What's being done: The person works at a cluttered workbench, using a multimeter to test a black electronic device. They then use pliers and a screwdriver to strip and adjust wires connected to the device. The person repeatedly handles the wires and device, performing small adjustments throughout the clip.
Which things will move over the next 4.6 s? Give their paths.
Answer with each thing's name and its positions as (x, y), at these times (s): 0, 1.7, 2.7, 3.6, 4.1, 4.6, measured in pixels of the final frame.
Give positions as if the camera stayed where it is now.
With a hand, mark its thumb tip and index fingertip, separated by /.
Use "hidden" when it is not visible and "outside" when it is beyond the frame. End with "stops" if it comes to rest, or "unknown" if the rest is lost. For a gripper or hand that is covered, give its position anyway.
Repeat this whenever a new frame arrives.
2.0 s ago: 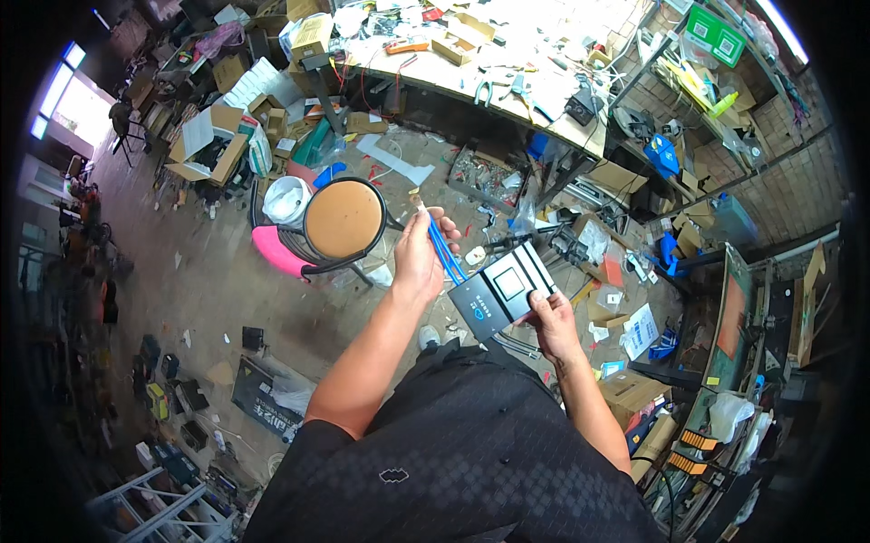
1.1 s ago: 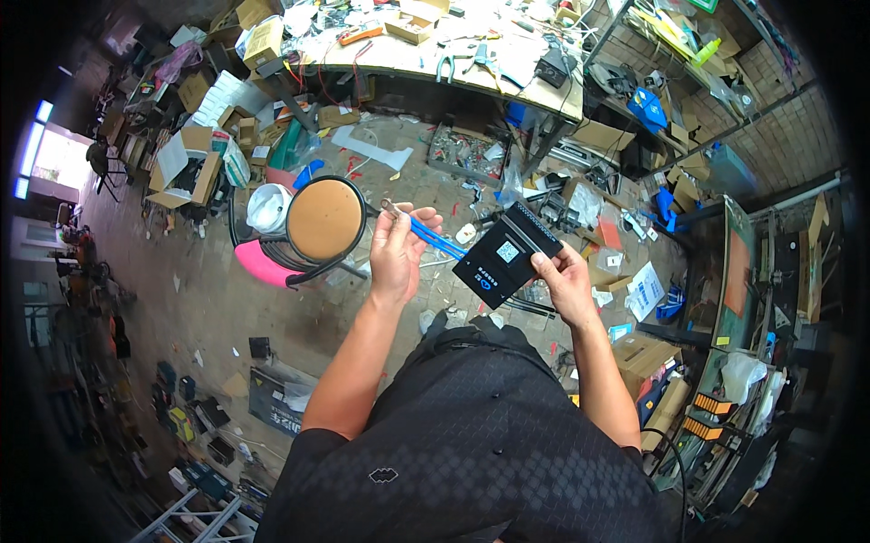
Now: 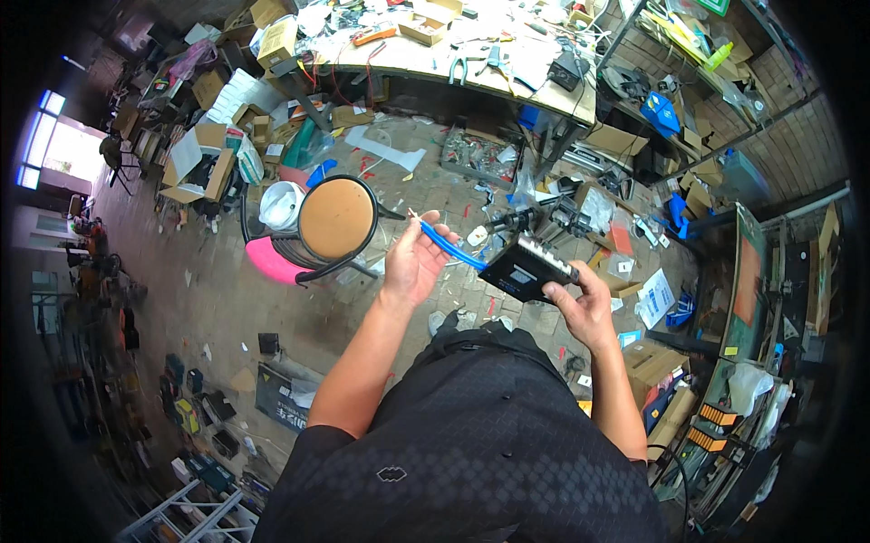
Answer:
black electronic device with blue and black wires: (526, 270) (530, 303) (555, 315) (577, 321) (573, 315) (583, 313)
left hand: (410, 220)/(435, 215) (420, 236)/(434, 234) (503, 288)/(516, 298) (496, 291)/(507, 298) (478, 278)/(488, 284) (489, 288)/(499, 276)
right hand: (544, 290)/(552, 274) (540, 320)/(542, 300) (599, 278)/(579, 282) (635, 276)/(606, 289) (637, 278)/(607, 289) (648, 284)/(619, 290)

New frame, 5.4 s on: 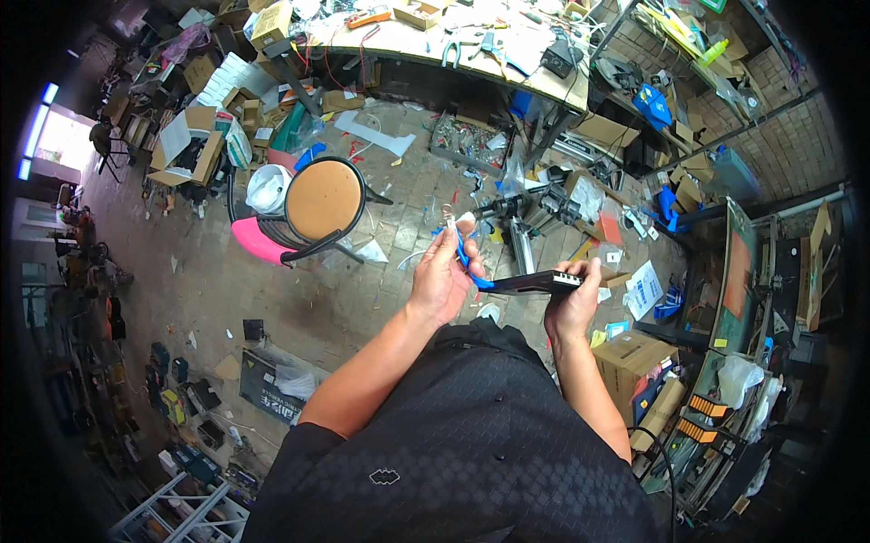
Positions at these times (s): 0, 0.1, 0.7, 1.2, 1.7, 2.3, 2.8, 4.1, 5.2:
black electronic device with blue and black wires: (533, 282) (529, 283) (496, 295) (480, 293) (436, 261) (428, 289) (423, 303) (467, 262) (490, 293)
left hand: (448, 231)/(470, 225) (449, 228)/(470, 224) (473, 228)/(476, 223) (497, 253)/(494, 237) (505, 283)/(506, 264) (492, 314)/(491, 316) (493, 323)/(487, 326) (407, 199)/(427, 197) (405, 222)/(433, 228)
right hand: (600, 260)/(574, 272) (587, 261)/(564, 275) (524, 287)/(514, 292) (534, 255)/(523, 267) (516, 253)/(513, 276) (502, 306)/(511, 323) (499, 320)/(507, 331) (560, 337)/(558, 343) (562, 340)/(562, 348)

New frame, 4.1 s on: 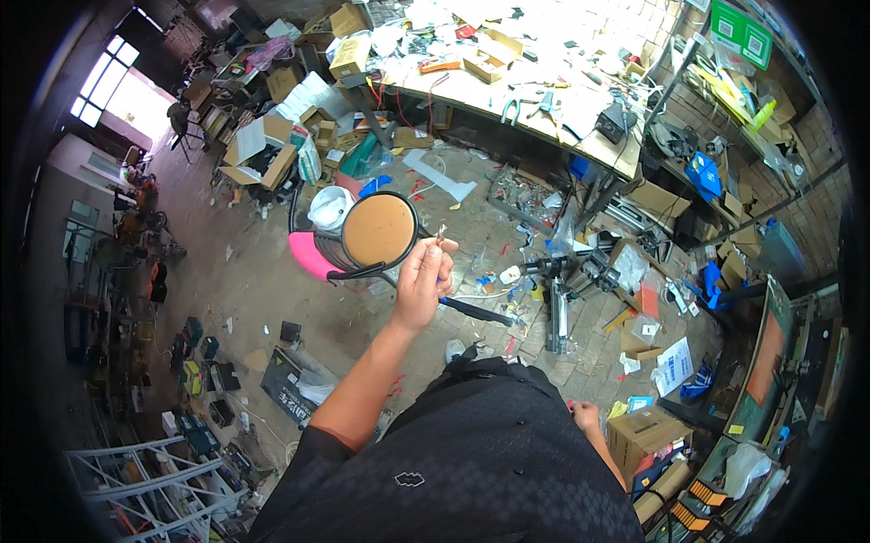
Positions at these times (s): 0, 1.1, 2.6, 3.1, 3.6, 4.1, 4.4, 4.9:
black electronic device with blue and black wires: (477, 312) (491, 343) (498, 329) (462, 265) (449, 258) (435, 250) (441, 236) (465, 246)
left hand: (434, 248)/(453, 249) (426, 268)/(451, 277) (484, 286)/(493, 277) (467, 236)/(475, 235) (456, 229)/(462, 242) (434, 212)/(443, 223) (419, 188)/(431, 198) (411, 163)/(421, 169)
right hand: (573, 401)/(570, 407) (575, 405)/(573, 412) (576, 400)/(573, 407) (548, 389)/(542, 398) (533, 398)/(529, 403) (534, 392)/(531, 398) (523, 352)/(541, 342) (477, 283)/(491, 264)

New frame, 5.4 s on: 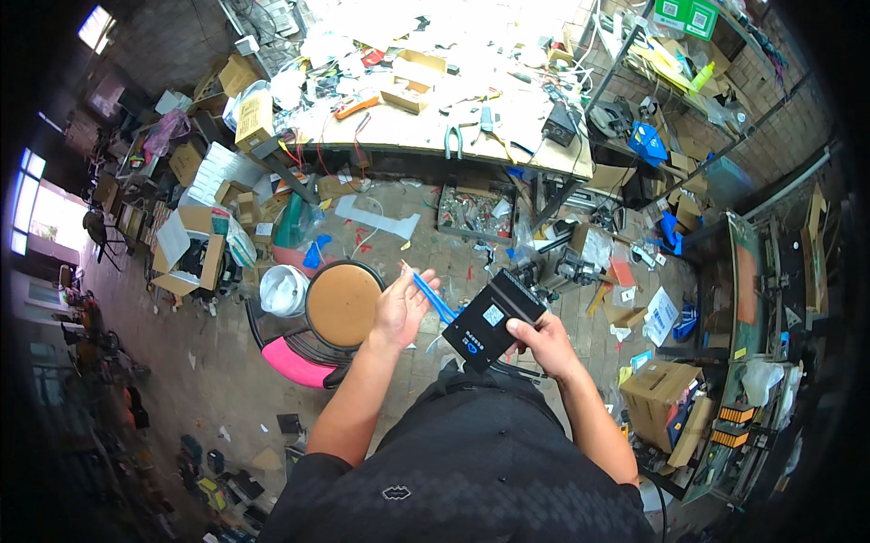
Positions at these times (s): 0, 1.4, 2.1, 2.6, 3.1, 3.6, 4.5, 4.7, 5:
black electronic device with blue and black wires: (492, 319) (558, 342) (577, 431) (569, 454) (559, 422) (527, 376) (413, 278) (415, 301) (432, 323)
left hand: (406, 270)/(421, 268) (581, 287)/(577, 297) (619, 385)/(618, 387) (607, 413)/(602, 415) (589, 387)/(576, 390) (547, 317)/(538, 327) (437, 207)/(433, 234) (452, 233)/(441, 258) (469, 259)/(449, 280)
right hand: (510, 324)/(507, 328) (560, 367)/(568, 364) (571, 454)/(570, 453) (561, 479)/(562, 478) (546, 451)/(550, 454) (521, 425)/(527, 412) (565, 413)/(561, 415) (575, 385)/(570, 387) (573, 367)/(569, 370)

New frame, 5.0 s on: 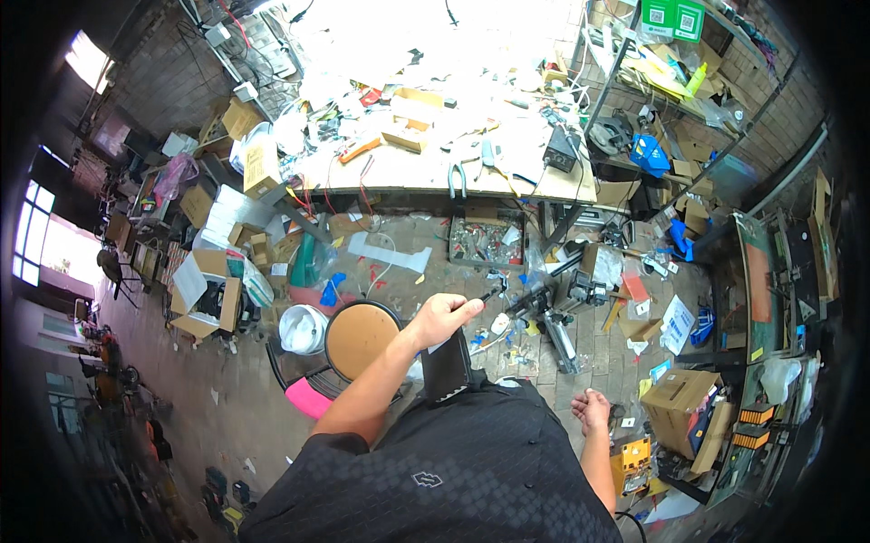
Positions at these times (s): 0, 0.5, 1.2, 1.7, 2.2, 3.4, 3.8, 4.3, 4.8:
black electronic device with blue and black wires: (446, 367) (443, 368) (372, 263) (368, 230) (363, 218) (359, 196) (369, 177) (365, 166) (369, 158)
green-handled pliers: (457, 178) (457, 178) (457, 178) (457, 178) (457, 167) (453, 145) stops
left hand: (478, 304)/(460, 324) (460, 306)/(446, 329) (395, 225)/(390, 244) (385, 197)/(384, 207) (381, 193)/(377, 200) (381, 181)/(376, 187) (391, 179)/(382, 177) (389, 174)/(388, 163) (404, 147)/(406, 145)
right hand: (588, 390)/(584, 393) (573, 417)/(570, 420) (539, 314)/(538, 319) (482, 228)/(483, 233) (457, 200)/(469, 206) (436, 172)/(444, 173) (427, 189)/(430, 192) (428, 185)/(431, 187) (429, 196)/(432, 199)

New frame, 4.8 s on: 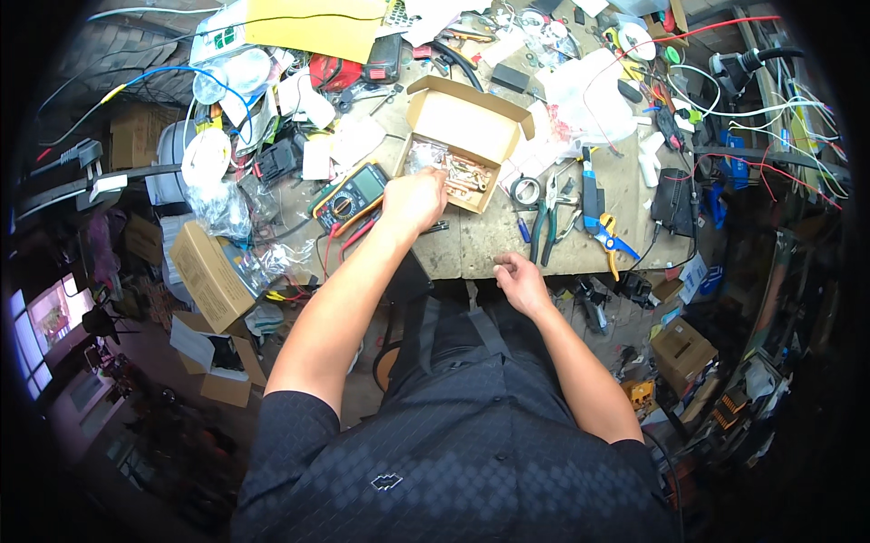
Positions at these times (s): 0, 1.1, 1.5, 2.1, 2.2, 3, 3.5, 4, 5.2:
green-handled pliers: (546, 217) (546, 217) (546, 217) (549, 212) (549, 210) (629, 194) (623, 180) stops
blue and black utility knife: (590, 187) (590, 187) (590, 187) (590, 187) (590, 187) (590, 187) (592, 175) (594, 172) (468, 246)
left hand: (445, 191)/(443, 174) (392, 187)/(388, 174) (429, 238)/(420, 220) (428, 234)/(423, 226) (429, 235)/(425, 225) (424, 238)/(411, 223) (430, 241)/(427, 233) (443, 249)/(443, 241) (451, 257)/(446, 250)
right hand: (495, 269)/(496, 262) (510, 280)/(511, 274) (514, 283)/(515, 277) (525, 253)/(540, 249) (525, 252)/(540, 250) (612, 223)/(621, 226) (594, 193)/(603, 175) (590, 186)/(607, 172) (461, 258)/(470, 259)

